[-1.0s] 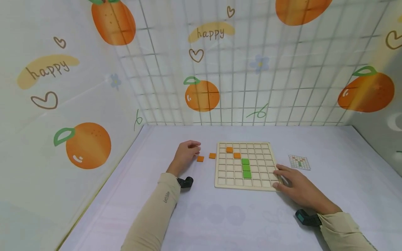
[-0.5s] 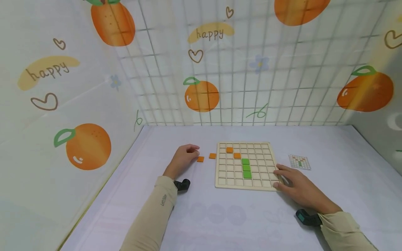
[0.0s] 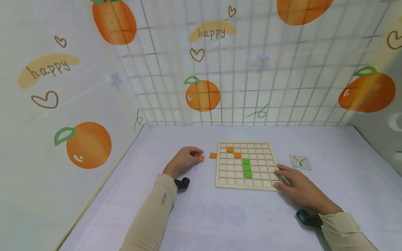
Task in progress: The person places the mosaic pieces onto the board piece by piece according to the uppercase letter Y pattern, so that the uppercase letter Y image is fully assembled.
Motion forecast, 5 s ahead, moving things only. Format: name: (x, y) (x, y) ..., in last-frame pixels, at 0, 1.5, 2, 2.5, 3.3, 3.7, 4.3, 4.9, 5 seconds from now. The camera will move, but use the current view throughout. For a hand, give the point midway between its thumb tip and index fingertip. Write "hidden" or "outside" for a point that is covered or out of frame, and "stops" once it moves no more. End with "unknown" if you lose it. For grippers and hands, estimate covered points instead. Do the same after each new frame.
orange square mosaic tile: (202, 159) (201, 156) (200, 154) (200, 148) (204, 148) (213, 151) (217, 152) (226, 153) (226, 153)
left hand: (201, 156) (202, 156) (201, 154) (200, 146) (204, 148) (212, 151) (218, 153) (225, 153) (225, 153)

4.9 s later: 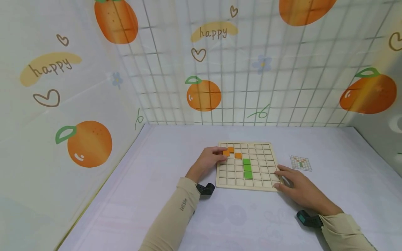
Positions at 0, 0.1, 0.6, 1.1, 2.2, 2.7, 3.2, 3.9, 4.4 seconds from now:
orange square mosaic tile: (226, 153) (226, 153) (229, 154) (238, 151) (253, 152) (253, 154) stops
left hand: (226, 153) (226, 153) (229, 154) (237, 152) (252, 151) (252, 153) stops

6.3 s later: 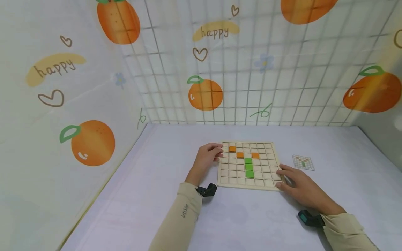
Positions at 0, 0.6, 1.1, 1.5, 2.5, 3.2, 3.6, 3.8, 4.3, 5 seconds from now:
orange square mosaic tile: (215, 155) (215, 155) (216, 155) (215, 155) (215, 154) (216, 152) (216, 151) (216, 151) (219, 151) (226, 151)
left hand: (220, 147) (214, 150) (214, 153) (214, 153) (214, 154) (214, 151) (215, 150) (215, 150) (218, 150) (225, 150)

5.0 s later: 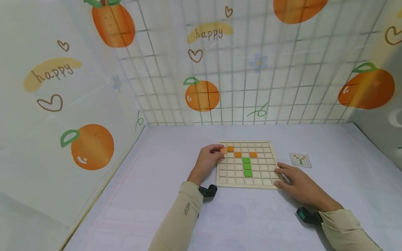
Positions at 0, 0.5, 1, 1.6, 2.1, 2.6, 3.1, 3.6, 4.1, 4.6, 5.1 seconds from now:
orange square mosaic tile: (224, 151) (233, 150) (244, 149) (253, 148) (256, 145) (258, 146) (259, 147) stops
left hand: (222, 150) (232, 149) (243, 149) (252, 147) (254, 145) (256, 143) (256, 145) stops

